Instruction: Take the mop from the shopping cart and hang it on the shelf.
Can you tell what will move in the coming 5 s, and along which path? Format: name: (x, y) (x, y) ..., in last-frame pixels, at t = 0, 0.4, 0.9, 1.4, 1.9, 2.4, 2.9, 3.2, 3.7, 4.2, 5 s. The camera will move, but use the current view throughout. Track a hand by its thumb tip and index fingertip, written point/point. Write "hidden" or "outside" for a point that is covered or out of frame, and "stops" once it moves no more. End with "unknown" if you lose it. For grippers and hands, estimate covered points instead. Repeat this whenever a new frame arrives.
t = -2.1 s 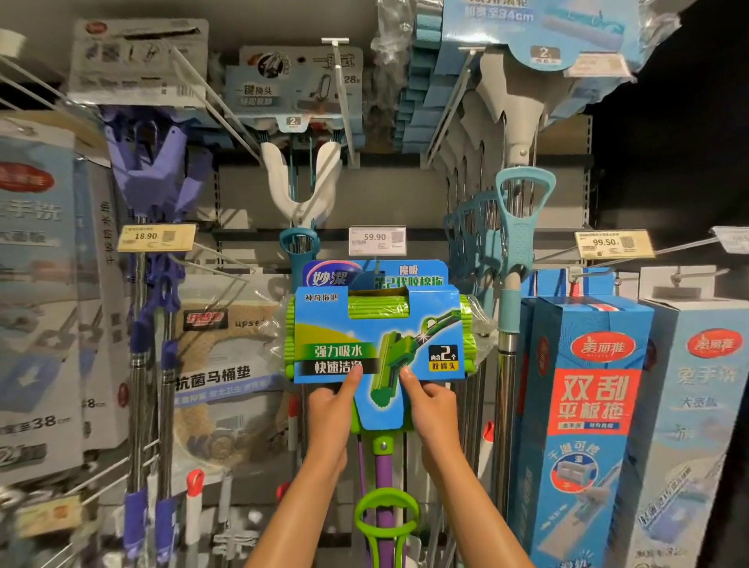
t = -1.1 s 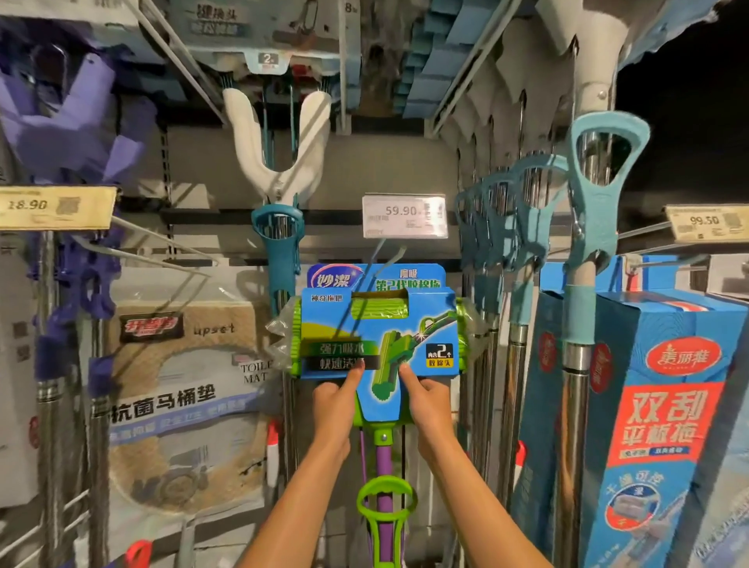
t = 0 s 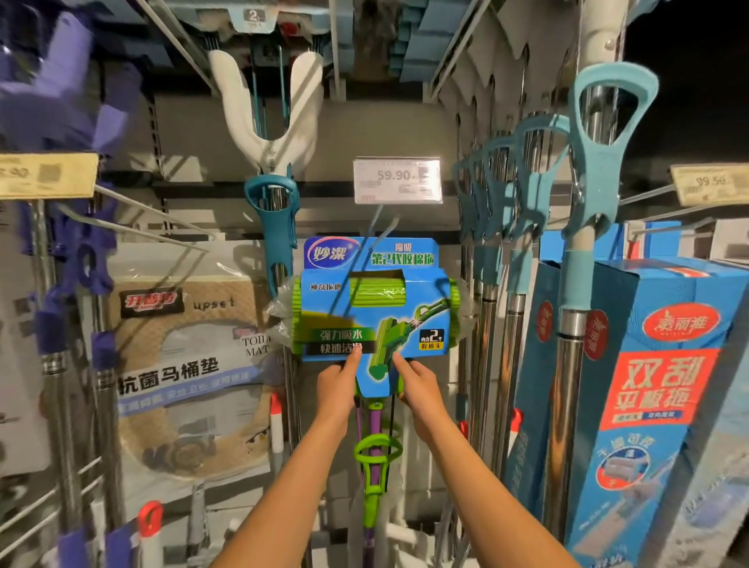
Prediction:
left hand: (359, 347)/(357, 374) (361, 379)/(374, 390) outside unknown
right hand: (392, 355)/(384, 364) (409, 385)/(406, 378) outside unknown

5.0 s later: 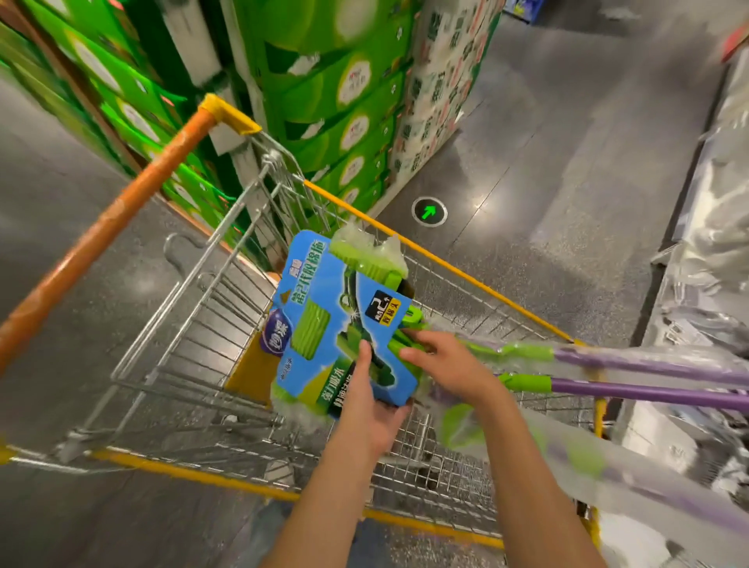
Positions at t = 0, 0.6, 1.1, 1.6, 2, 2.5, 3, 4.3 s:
plastic-sleeved green and purple sponge mop: (345, 334) (388, 273) (517, 236) hidden hidden hidden hidden hidden
left hand: (369, 344)/(391, 352) (434, 312)/(466, 326) (586, 418)/(591, 398) unknown
right hand: (397, 348)/(392, 343) (478, 327)/(468, 302) (711, 458)/outside unknown

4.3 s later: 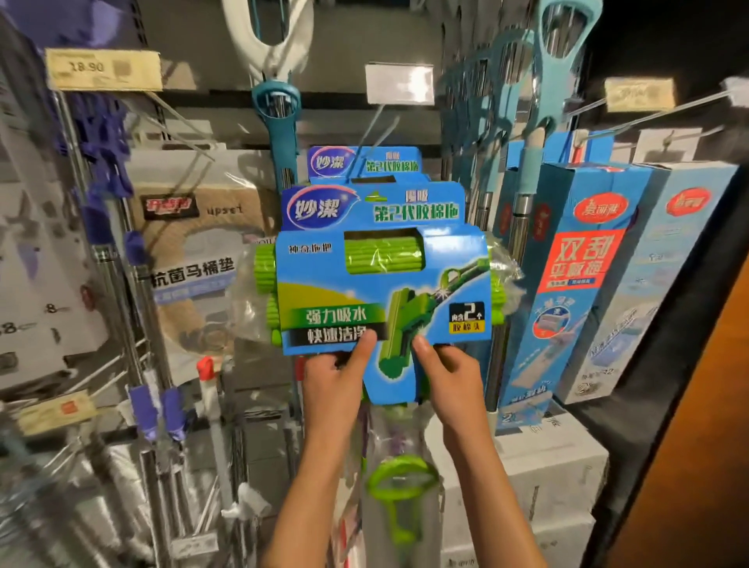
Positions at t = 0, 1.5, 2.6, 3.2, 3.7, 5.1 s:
plastic-sleeved green and purple sponge mop: (384, 293) (434, 194) (392, 200) (385, 213) (387, 219) (316, 295)
left hand: (369, 333)/(363, 365) (401, 240)/(398, 270) (367, 221)/(367, 242) (366, 241)/(356, 267) (368, 248)/(362, 272) outside
right hand: (415, 336)/(417, 371) (438, 247)/(447, 286) (396, 231)/(398, 256) (391, 246)/(386, 264) (394, 256)/(390, 269) outside/(74, 550)

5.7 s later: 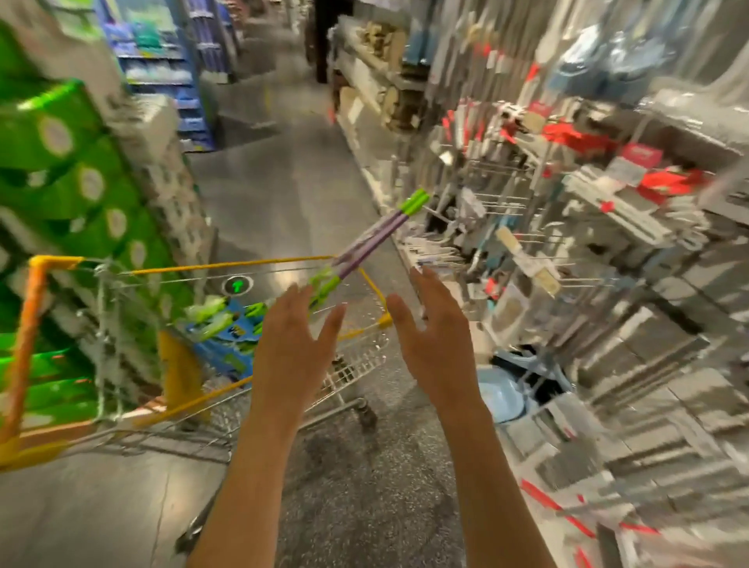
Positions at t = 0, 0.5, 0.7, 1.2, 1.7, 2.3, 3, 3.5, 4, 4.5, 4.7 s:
green and purple sponge mop with blue card: (232, 342) (232, 342) (232, 342) (232, 342) (232, 342) (245, 344) (231, 329) (229, 279) (264, 187) (319, 149) (332, 136)
left hand: (341, 305)/(312, 284) (261, 287)/(239, 283) (256, 275)/(239, 278) (228, 305)/(243, 319) (238, 329)/(269, 332) (255, 332)/(276, 331) (248, 310)/(260, 311) (256, 274)/(266, 276) (292, 217)/(298, 220) (334, 193)/(299, 194) (339, 180)/(307, 174)
right hand: (388, 294)/(409, 265) (285, 270)/(299, 250) (281, 252)/(289, 236) (254, 274)/(259, 266) (249, 310)/(259, 306) (261, 326)/(264, 327) (259, 304)/(257, 304) (266, 254)/(259, 255) (317, 197)/(306, 192) (364, 186)/(354, 173) (364, 180)/(368, 159)

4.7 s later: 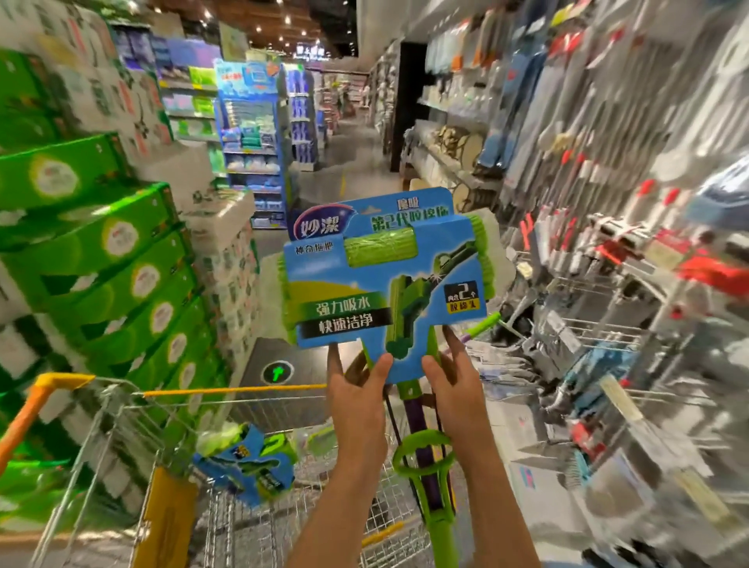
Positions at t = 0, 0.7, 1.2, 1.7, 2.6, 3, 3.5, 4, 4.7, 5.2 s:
green and purple sponge mop with blue card: (386, 287) (498, 327) outside hidden hidden hidden hidden hidden hidden hidden
left hand: (388, 353)/(347, 334) (460, 426)/(413, 364) outside unknown
right hand: (425, 355)/(434, 328) (506, 449)/(586, 427) outside unknown

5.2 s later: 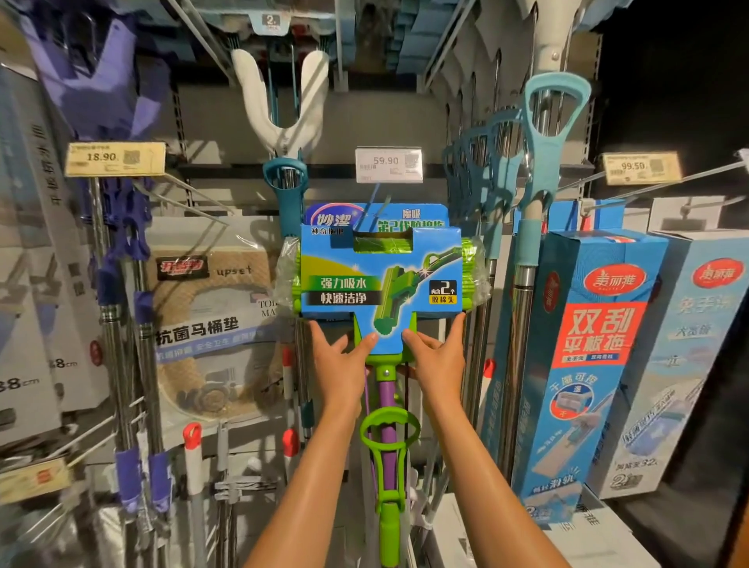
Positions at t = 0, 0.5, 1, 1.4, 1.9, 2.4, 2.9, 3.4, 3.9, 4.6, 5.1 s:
green and purple sponge mop with blue card: (384, 281) (383, 289) (383, 296) (380, 296) (375, 294) (378, 291) (378, 291) hidden hidden hidden hidden
left hand: (376, 333)/(309, 318) (375, 346)/(316, 330) (379, 356)/(318, 340) (374, 351)/(330, 321) (369, 342)/(334, 309) (323, 393)/(297, 351) unknown
right hand: (401, 331)/(461, 310) (398, 342)/(453, 319) (402, 352)/(453, 325) (402, 349)/(448, 317) (401, 340)/(430, 309) (385, 367)/(402, 329) outside unknown

